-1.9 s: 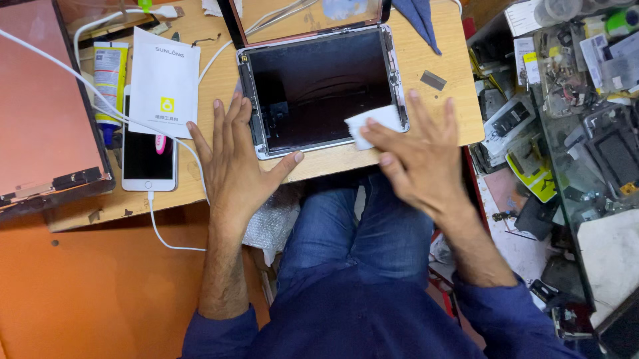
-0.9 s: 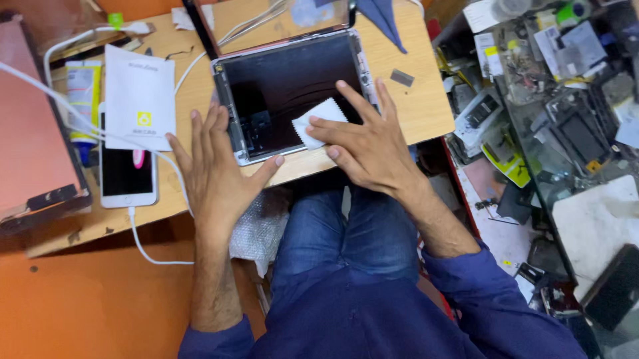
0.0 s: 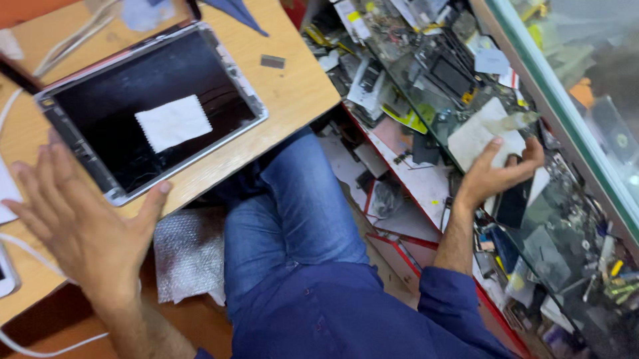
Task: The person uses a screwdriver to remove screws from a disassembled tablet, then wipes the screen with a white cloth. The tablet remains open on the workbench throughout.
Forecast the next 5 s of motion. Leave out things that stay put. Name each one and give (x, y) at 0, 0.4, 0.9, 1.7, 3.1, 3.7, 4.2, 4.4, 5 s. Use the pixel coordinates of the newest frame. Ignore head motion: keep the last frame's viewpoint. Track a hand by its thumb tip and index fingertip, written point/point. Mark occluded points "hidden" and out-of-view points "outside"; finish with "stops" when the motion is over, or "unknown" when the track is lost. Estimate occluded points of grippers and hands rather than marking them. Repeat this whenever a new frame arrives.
needle-tip squeeze bottle: (510, 124) (508, 99) (450, 105) (268, 124) (192, 87) (174, 80) (344, 123) (408, 127) (468, 95)
right hand: (493, 136)/(529, 135) (495, 114)/(550, 116) unknown

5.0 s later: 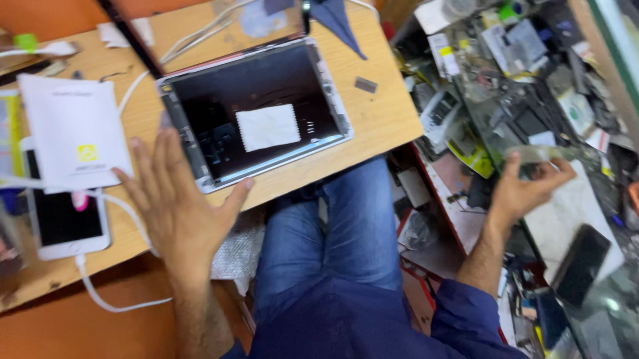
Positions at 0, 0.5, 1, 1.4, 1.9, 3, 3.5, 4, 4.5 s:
white cleaning cloth: (268, 128) (268, 128) (278, 152) (287, 149) (315, 140) (268, 147) (254, 159) (261, 157) (322, 127)
needle-tip squeeze bottle: (536, 156) (518, 148) stops
left hand: (251, 184)/(165, 133) (248, 188)/(155, 144) (248, 185)/(165, 146) (247, 184)/(167, 147) stops
right hand: (513, 162)/(551, 160) (446, 164)/(463, 152) (287, 189)/(277, 149) (296, 177)/(288, 146) (319, 170)/(305, 144) (297, 172)/(282, 156) (284, 178)/(268, 165) (287, 173)/(272, 165) (342, 150)/(324, 138)

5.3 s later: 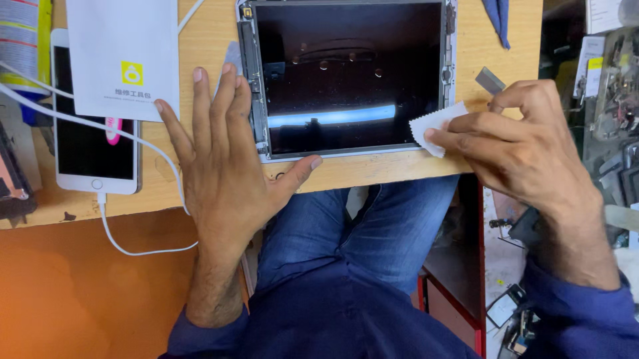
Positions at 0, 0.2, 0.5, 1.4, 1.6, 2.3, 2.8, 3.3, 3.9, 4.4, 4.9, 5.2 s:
white cleaning cloth: (439, 128) (333, 130) (401, 128) (300, 141) (298, 141) (314, 134) (314, 138) (319, 140) (294, 145) (283, 135) (289, 107) (298, 112)
left hand: (320, 162)/(237, 86) (315, 163)/(233, 84) (312, 165)/(225, 82) (305, 169)/(225, 83) (302, 167)/(224, 82) (307, 166)/(227, 81) (308, 167)/(227, 82) (306, 166)/(225, 82) (307, 168)/(225, 83) (297, 161)/(226, 83) (305, 168)/(230, 87) (303, 158)/(229, 83)
right hand: (434, 153)/(414, 132) (372, 165)/(349, 144) (416, 152)/(387, 127) (336, 174)/(294, 152) (329, 179)/(291, 153) (348, 171)/(313, 145) (346, 174)/(308, 147) (345, 174)/(309, 147) (330, 177)/(289, 144) (289, 176)/(271, 125) (292, 151)/(285, 90) (313, 157)/(303, 98)

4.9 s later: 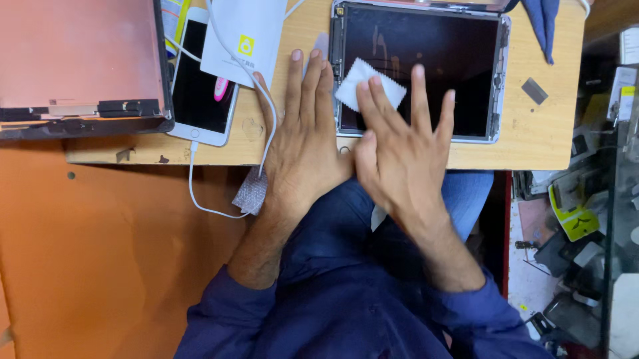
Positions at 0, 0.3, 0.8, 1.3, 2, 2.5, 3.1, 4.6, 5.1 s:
white cleaning cloth: (369, 88) (373, 95) (410, 83) (487, 50) (476, 87) (505, 36) (384, 32) (370, 94) (377, 75)
left hand: (367, 149)/(319, 68) (368, 139)/(322, 64) (379, 147)/(325, 67) (378, 148)/(323, 69) (383, 147)/(332, 73) (383, 145)/(329, 74) (376, 147)/(331, 70) (356, 136)/(329, 58) (364, 142)/(327, 61)
right hand: (367, 126)/(366, 74) (380, 136)/(379, 84) (408, 124)/(402, 64) (442, 92)/(450, 31) (467, 120)/(480, 65) (478, 80)/(490, 26) (380, 75)/(393, 22) (360, 146)/(360, 89) (367, 112)/(367, 53)

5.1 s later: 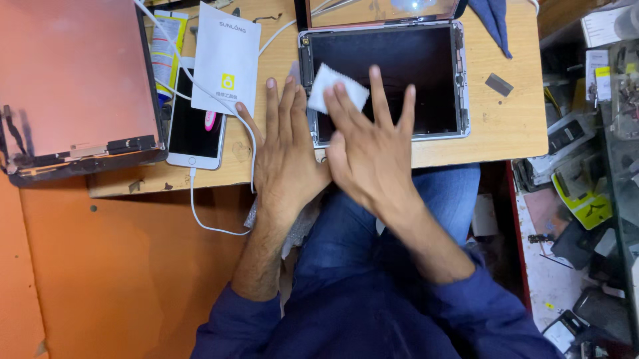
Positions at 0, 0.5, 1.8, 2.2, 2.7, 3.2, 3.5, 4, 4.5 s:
white cleaning cloth: (337, 92) (350, 103) (327, 79) (332, 132) (403, 121) (407, 101) (427, 91) (477, 135) (568, 69)
left hand: (342, 152)/(295, 88) (348, 143)/(292, 87) (340, 154)/(290, 92) (339, 149)/(288, 93) (356, 153)/(290, 95) (351, 150)/(290, 94) stops
right hand: (334, 125)/(326, 75) (350, 137)/(343, 89) (326, 111)/(320, 66) (342, 170)/(324, 129) (412, 163)/(401, 123) (412, 138)/(400, 92) (419, 134)/(405, 82) (500, 131)/(493, 113) (590, 70)/(576, 56)

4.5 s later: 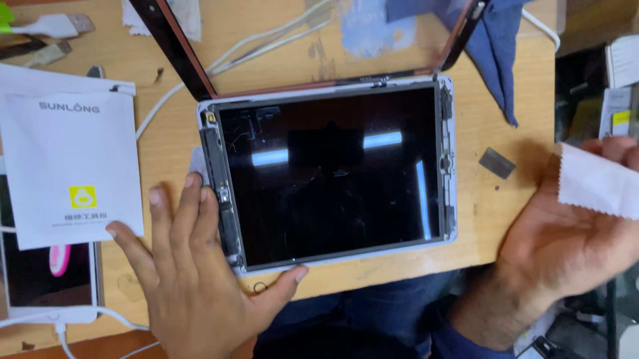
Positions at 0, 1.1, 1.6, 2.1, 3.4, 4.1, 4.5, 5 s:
white cleaning cloth: (599, 182) (537, 180) outside (421, 256) (406, 241) (382, 246) (412, 208) (414, 242)
left hand: (297, 267)/(202, 200) (274, 269)/(187, 222) outside/(364, 356) (236, 311)/(210, 304) (297, 280)/(206, 219) (296, 281)/(202, 220) stops
right hand: (631, 196)/(614, 164) (556, 174)/(558, 156) (419, 337)/(406, 327) (447, 264)/(437, 246) (405, 290)/(386, 229) (404, 277)/(382, 229) (418, 252)/(388, 208) (435, 285)/(412, 236)

